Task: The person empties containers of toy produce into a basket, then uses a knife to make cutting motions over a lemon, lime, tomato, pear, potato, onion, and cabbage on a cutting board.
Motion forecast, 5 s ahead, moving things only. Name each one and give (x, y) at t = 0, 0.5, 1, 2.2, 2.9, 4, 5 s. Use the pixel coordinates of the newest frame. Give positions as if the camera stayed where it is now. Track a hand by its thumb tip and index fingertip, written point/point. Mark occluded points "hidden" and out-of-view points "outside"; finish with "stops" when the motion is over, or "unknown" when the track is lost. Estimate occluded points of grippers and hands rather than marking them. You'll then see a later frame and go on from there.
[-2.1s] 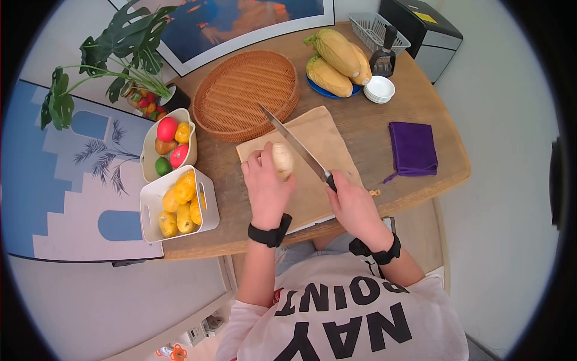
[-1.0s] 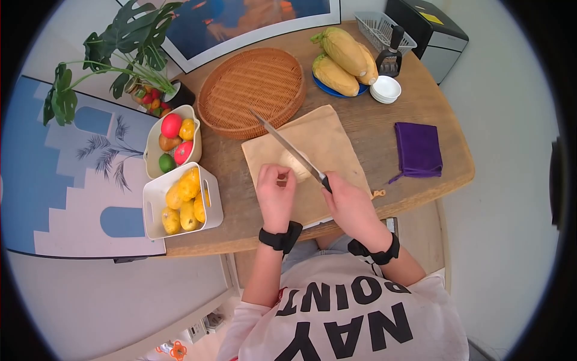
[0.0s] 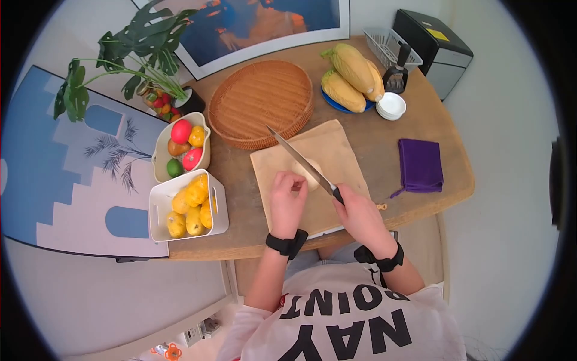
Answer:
kitchen knife with black handle: (308, 168) (330, 148) (316, 163) (306, 176) (312, 172) (319, 169) (320, 169)
pale toy onion: (307, 174) (318, 164) (242, 138) (161, 156) stops
toy napa cabbage: (352, 67) (352, 67) (352, 67) (352, 67) (352, 67) (352, 67) (340, 65)
left hand: (306, 184)/(302, 180) (322, 180)/(318, 151) (256, 144)/(230, 123) (310, 201)/(284, 160) (302, 218)/(283, 183) (322, 179)/(311, 141) (336, 70)/(322, 44)
right hand: (336, 203)/(341, 195) (347, 185)/(350, 174) (339, 191)/(342, 187) (325, 198)/(333, 191) (335, 187)/(335, 167) (347, 188)/(338, 168) (346, 176)/(345, 172)

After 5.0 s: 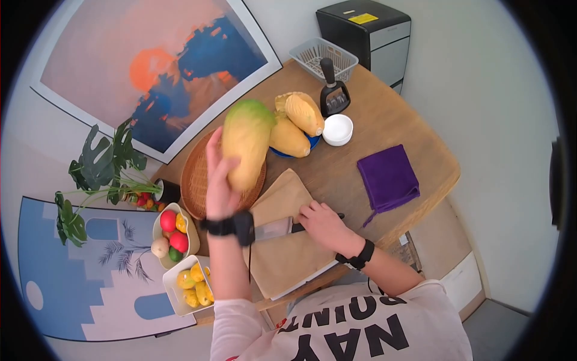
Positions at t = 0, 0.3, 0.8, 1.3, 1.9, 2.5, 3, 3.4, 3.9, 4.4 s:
kitchen knife with black handle: (283, 227) (283, 227) (288, 220) (279, 222) (262, 233) (252, 243) (252, 247) (248, 257) (248, 265) (256, 269)
toy napa cabbage: (246, 143) (238, 255) (270, 247) (266, 245) (262, 247) (262, 249) stops
left hand: (237, 160)/(223, 128) (248, 282)/(217, 252) (273, 270)/(253, 245) (271, 256)/(264, 251) (262, 255)/(255, 254) (259, 265)/(254, 264) (260, 269)/(255, 268) (257, 271)/(253, 271) (257, 281)/(253, 279) (244, 294)/(239, 290)
right hand: (307, 226)/(306, 222) (309, 225)/(304, 221) (308, 241)/(312, 228) (305, 251)/(310, 241) (291, 260)/(301, 252) (285, 268)/(295, 260) (284, 270)/(293, 261) (282, 276)/(289, 269) (283, 282)/(290, 273) (287, 283)/(294, 275)

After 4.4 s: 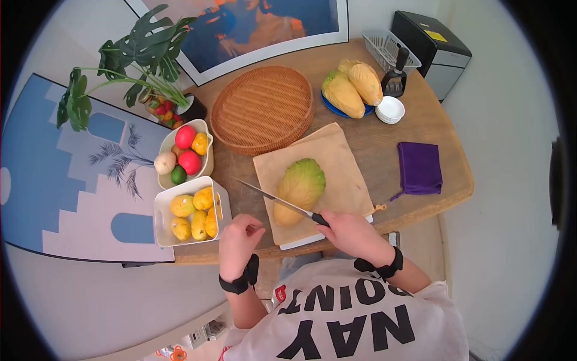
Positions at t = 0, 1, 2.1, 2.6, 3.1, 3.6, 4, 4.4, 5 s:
kitchen knife with black handle: (288, 205) (332, 172) (328, 170) (328, 171) (325, 169) (319, 166) (309, 175) (302, 175) (292, 178)
toy napa cabbage: (299, 190) (294, 193) (292, 180) stops
left hand: (261, 232)/(258, 226) (288, 190)/(305, 177) (314, 191)/(315, 181) (311, 193)/(310, 179) (308, 187)/(299, 173) (301, 187)/(295, 175) (289, 186)/(285, 178) (282, 184)/(278, 180) (276, 188)/(273, 186)
right hand: (320, 228)/(328, 221) (349, 199)/(357, 196) (348, 201)/(356, 197) (346, 204)/(354, 200) (343, 199)/(346, 184) (339, 205)/(340, 176) (332, 208)/(331, 180) (329, 211)/(327, 184) (322, 212)/(316, 185)

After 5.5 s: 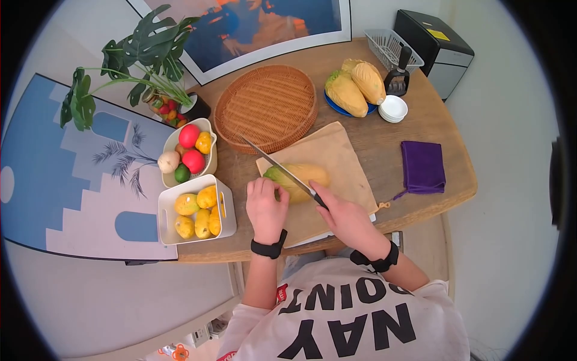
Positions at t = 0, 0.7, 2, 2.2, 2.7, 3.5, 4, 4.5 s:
kitchen knife with black handle: (288, 174) (310, 171) (296, 182) (295, 184) (333, 167) (338, 177) stops
toy napa cabbage: (295, 181) hidden (296, 182) (296, 182) (297, 173) (258, 112) (268, 102) (268, 102)
right hand: (320, 211)/(314, 184) (336, 206)/(333, 180) (325, 213)/(319, 188) (324, 214)/(319, 189) (354, 197)/(353, 177) (350, 201)/(351, 188) stops

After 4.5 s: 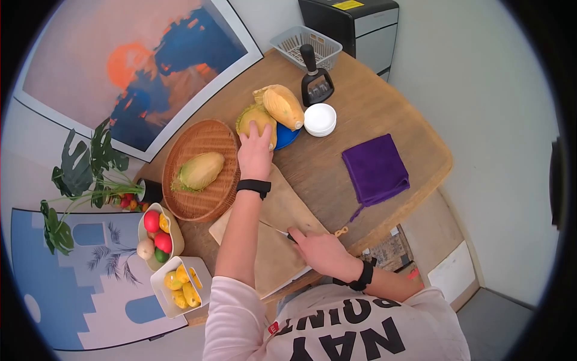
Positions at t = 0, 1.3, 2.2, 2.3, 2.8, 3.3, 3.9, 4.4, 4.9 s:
kitchen knife with black handle: (278, 231) (277, 233) (268, 228) (267, 228) (267, 230) (262, 243) (281, 236) (291, 254) (305, 232)
toy napa cabbage: (256, 126) (251, 241) (244, 262) (241, 261) (241, 260) (239, 260) (243, 258) (236, 272) (253, 256)
tan cutting board: (272, 233) (272, 233) (272, 233) (272, 233) (272, 233) (272, 233) (272, 233) (265, 247) (264, 246)
left hand: (267, 153)/(267, 127) (232, 268)/(232, 264) (255, 269)/(233, 250) (258, 265)/(243, 252) (253, 253)/(243, 250) (252, 249)/(242, 247) (253, 271)/(239, 244) (245, 289)/(239, 261) (263, 268)/(250, 239)
right hand: (297, 247)/(294, 232) (293, 247)/(289, 231) (291, 246)/(289, 232) (291, 246)/(289, 232) (291, 246)/(287, 232) (289, 263)/(282, 245) (308, 257)/(303, 239) (323, 270)/(314, 252) (335, 255)/(329, 235)

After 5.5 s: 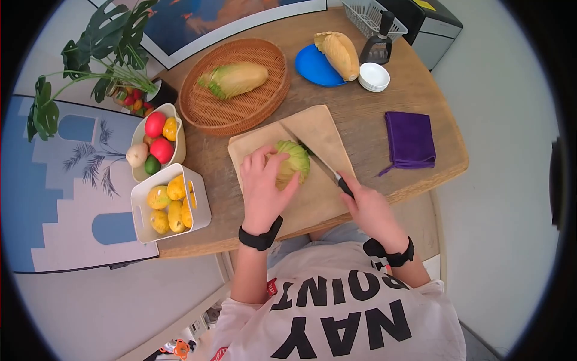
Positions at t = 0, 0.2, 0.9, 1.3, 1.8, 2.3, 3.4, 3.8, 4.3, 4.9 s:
kitchen knife with black handle: (320, 162) (311, 146) (288, 156) (282, 164) (268, 174) (260, 179) (315, 144) (313, 144) (299, 149) (286, 156)
left hand: (293, 177)/(285, 156) (293, 172)/(286, 160) (275, 173)/(271, 170) (270, 183)/(267, 182) (266, 189)/(264, 189) (261, 193)/(260, 192) (292, 168)/(278, 141) (287, 165)/(278, 155) (286, 174)/(278, 163) (274, 193)/(271, 187)
right hand: (343, 196)/(342, 172) (336, 190)/(336, 163) (323, 193)/(318, 165) (318, 198)/(308, 170) (310, 206)/(298, 179) (306, 211)/(294, 184) (335, 188)/(337, 152) (330, 192)/(335, 156) (324, 195)/(323, 159) (319, 201)/(312, 166)

